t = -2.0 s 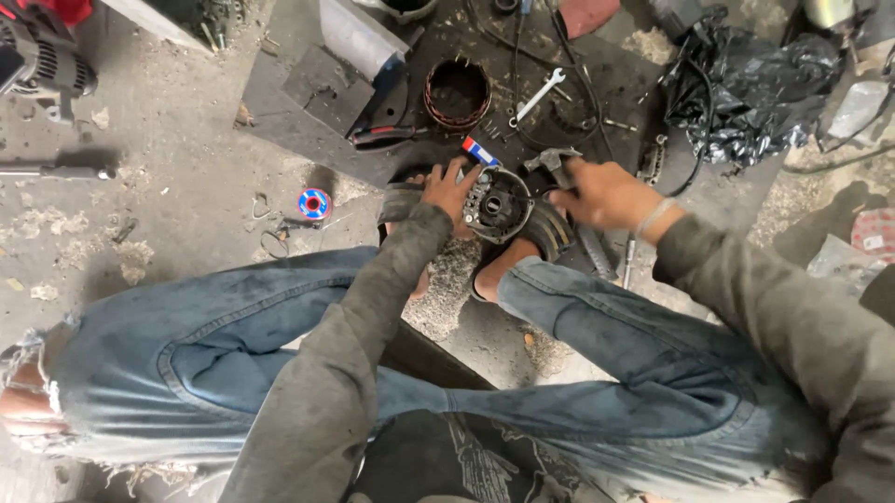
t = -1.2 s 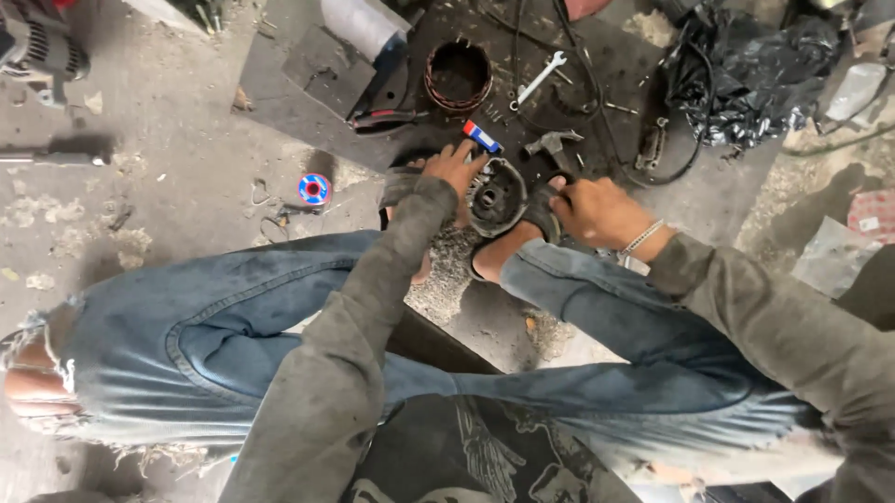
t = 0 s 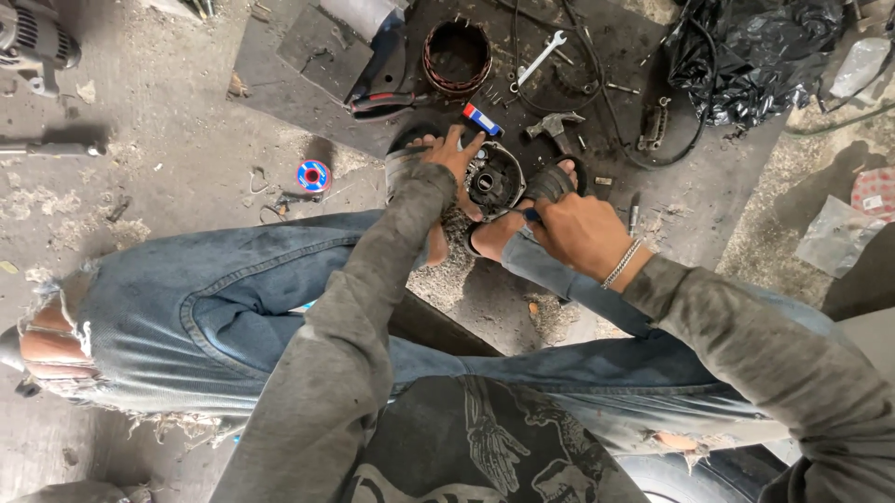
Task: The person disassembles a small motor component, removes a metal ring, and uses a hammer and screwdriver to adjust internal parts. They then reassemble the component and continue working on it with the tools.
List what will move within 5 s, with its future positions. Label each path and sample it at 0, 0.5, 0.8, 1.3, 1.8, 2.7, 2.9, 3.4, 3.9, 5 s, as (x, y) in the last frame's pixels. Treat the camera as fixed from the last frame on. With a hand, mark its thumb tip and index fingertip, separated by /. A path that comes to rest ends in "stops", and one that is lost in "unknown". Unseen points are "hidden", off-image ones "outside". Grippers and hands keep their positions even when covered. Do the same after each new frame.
blue-handled screwdriver: (529, 214) (531, 219) (538, 214) (549, 203) (541, 213) (530, 213) stops
left hand: (478, 217)/(483, 131) (468, 225)/(478, 138) (459, 214)/(481, 138) (464, 203)/(480, 133) (431, 191)/(472, 150) (446, 183)/(486, 146) (456, 211)/(481, 139) (455, 215)/(480, 141) (441, 176)/(489, 145) (438, 172)/(484, 145)
right hand: (536, 228)/(546, 216) (546, 239)/(534, 221) (551, 238)/(553, 221) (558, 215)/(561, 197) (550, 231)/(555, 219) (541, 233)/(541, 214) (544, 228)/(545, 209) (543, 227)/(547, 217) (542, 229)/(540, 211) (538, 231)/(537, 214)

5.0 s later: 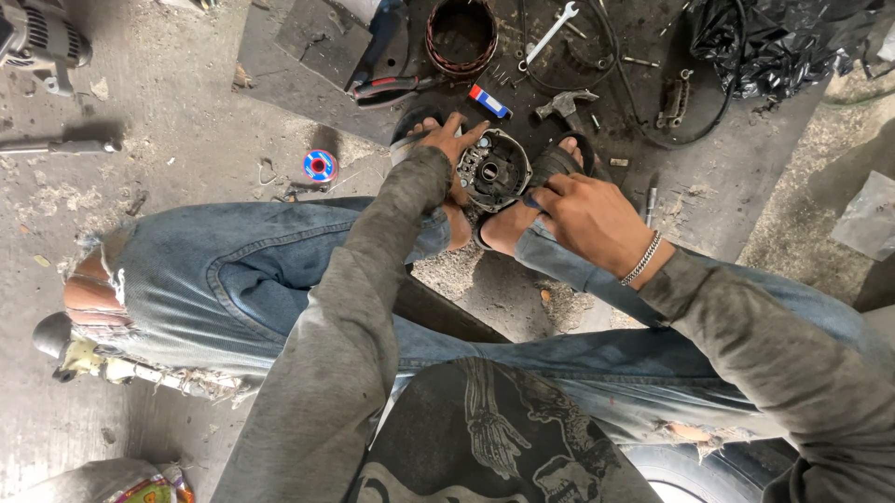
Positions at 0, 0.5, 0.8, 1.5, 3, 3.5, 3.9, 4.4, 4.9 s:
blue-handled screwdriver: (530, 200) (537, 196) (539, 190) (551, 181) (558, 183) (547, 184) (540, 190) (548, 191) (531, 208)
left hand: (443, 158)/(491, 128) (460, 184)/(491, 124) (474, 204)/(487, 122) (475, 207)/(478, 131) (470, 198)/(489, 133) (479, 198)/(481, 123) (477, 218)/(477, 127) (482, 191)/(482, 126) (460, 170)/(467, 122)
right hand: (542, 219)/(541, 201) (522, 199)/(555, 192) (536, 177)/(562, 162) (543, 201)/(546, 149) (545, 191)/(559, 169) (557, 199)/(550, 158) (542, 173)/(568, 150) (559, 206)/(558, 177) (544, 225)/(553, 211)

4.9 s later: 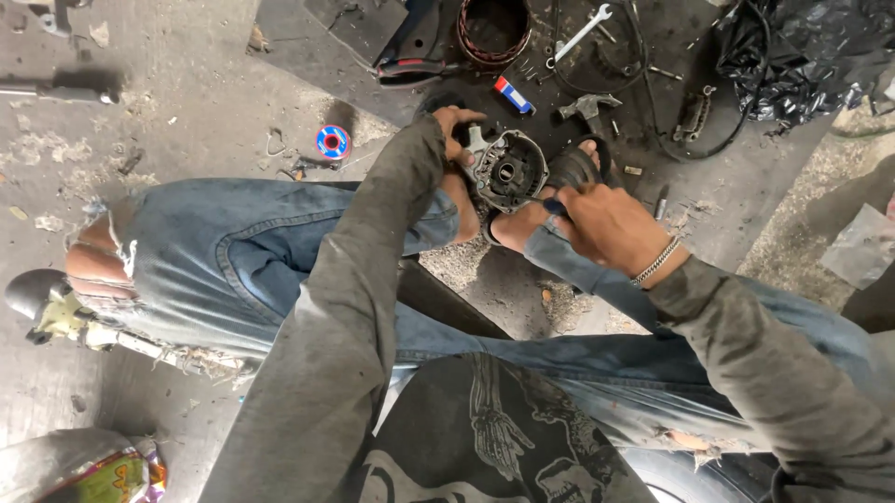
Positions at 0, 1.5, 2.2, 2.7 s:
blue-handled screwdriver: (551, 207) (540, 221) (537, 220) (571, 207)
left hand: (474, 161)/(486, 113) (510, 145)/(489, 144) (506, 142)/(488, 140) (503, 128)/(488, 129)
right hand: (562, 225)/(572, 211) (543, 221)/(563, 250) (540, 221)/(561, 251) (560, 217)/(582, 236)

